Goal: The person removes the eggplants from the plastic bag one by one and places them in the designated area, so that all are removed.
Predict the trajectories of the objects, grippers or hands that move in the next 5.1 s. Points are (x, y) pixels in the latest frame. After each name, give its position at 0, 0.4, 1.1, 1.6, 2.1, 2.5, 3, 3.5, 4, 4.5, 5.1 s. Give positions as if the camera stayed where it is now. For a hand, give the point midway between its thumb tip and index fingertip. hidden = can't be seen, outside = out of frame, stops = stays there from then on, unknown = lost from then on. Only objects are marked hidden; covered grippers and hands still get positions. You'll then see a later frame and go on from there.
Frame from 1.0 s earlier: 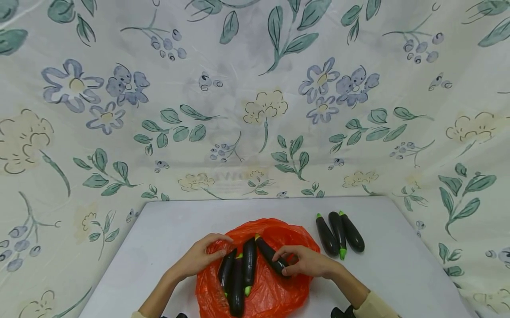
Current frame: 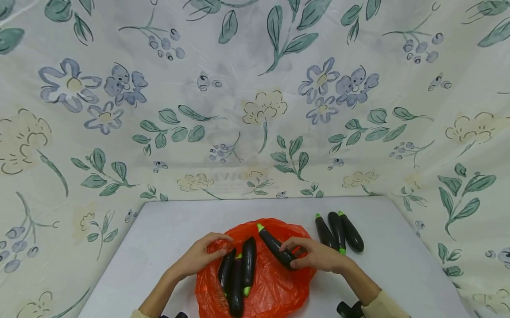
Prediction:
dark purple eggplant with green stem: (277, 248) (283, 243) (297, 232) (310, 225) (319, 218) (332, 213) (351, 212) (360, 217) (360, 226) (361, 228) (364, 228)
right hand: (273, 255) (278, 249) (290, 237) (301, 229) (312, 225) (324, 218) (342, 217) (351, 223) (353, 230) stops

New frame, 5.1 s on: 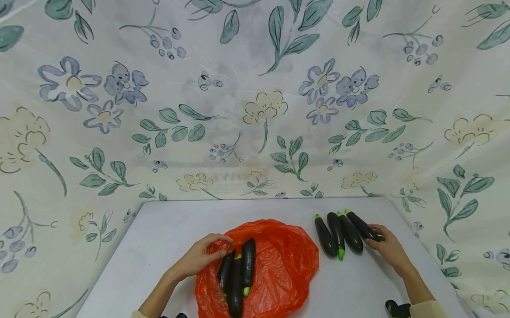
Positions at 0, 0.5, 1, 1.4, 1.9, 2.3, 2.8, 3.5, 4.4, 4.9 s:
right hand: (352, 231) (352, 231) (353, 229) (347, 220) (310, 228) (283, 246) (265, 246) (249, 249) (236, 255) (234, 258)

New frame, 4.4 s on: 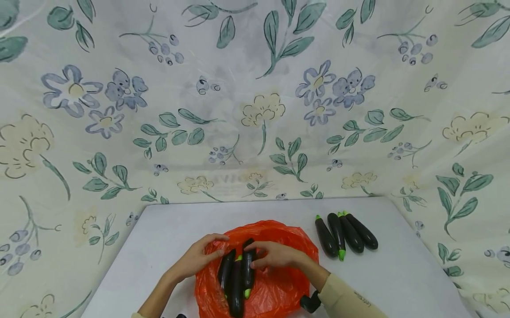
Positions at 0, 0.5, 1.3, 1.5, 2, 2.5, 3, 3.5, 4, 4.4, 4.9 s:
dark purple eggplant with green stem: (249, 266) (249, 267) (261, 264) (261, 263) (262, 259) (266, 252) (276, 245) (288, 238) (298, 234) (306, 231) (316, 226)
right hand: (236, 256) (235, 260) (243, 260) (244, 259) (245, 256) (249, 250) (260, 244) (270, 234) (280, 229) (288, 225) (299, 220)

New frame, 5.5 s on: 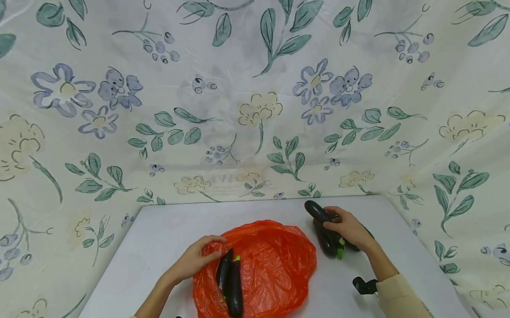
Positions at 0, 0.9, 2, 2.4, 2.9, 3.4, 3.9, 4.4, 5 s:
dark purple eggplant with green stem: (324, 218) (349, 209) (364, 223) stops
right hand: (309, 215) (336, 206) (353, 218) (354, 217) (355, 219) (355, 219) (355, 218) (337, 206) (265, 228)

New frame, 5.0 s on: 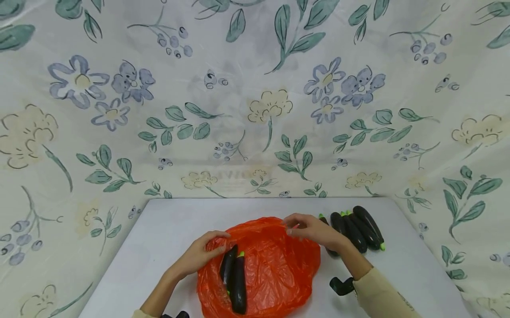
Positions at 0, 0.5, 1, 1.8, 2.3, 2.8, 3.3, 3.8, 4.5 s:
dark purple eggplant with green stem: (238, 284) (238, 284) (238, 284) (242, 285) (247, 285) (250, 285) (251, 278) (255, 263) (265, 240)
right hand: (272, 226) (241, 245) (229, 262) (231, 268) (239, 271) (243, 273) (246, 267) (251, 254) (261, 238)

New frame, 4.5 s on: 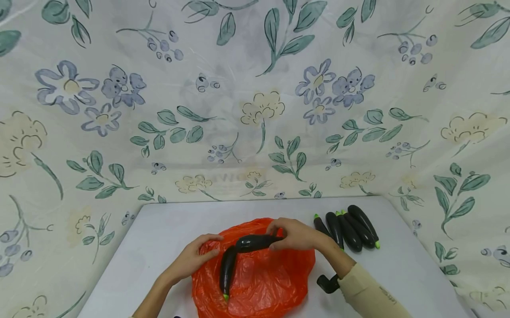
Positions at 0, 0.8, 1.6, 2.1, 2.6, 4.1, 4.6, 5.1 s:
dark purple eggplant with green stem: (261, 242) (276, 218) (300, 217) (308, 230) (312, 240) (314, 245) stops
right hand: (256, 241) (271, 223) (292, 220) (301, 232) (302, 238) (303, 230) (284, 228) (261, 238)

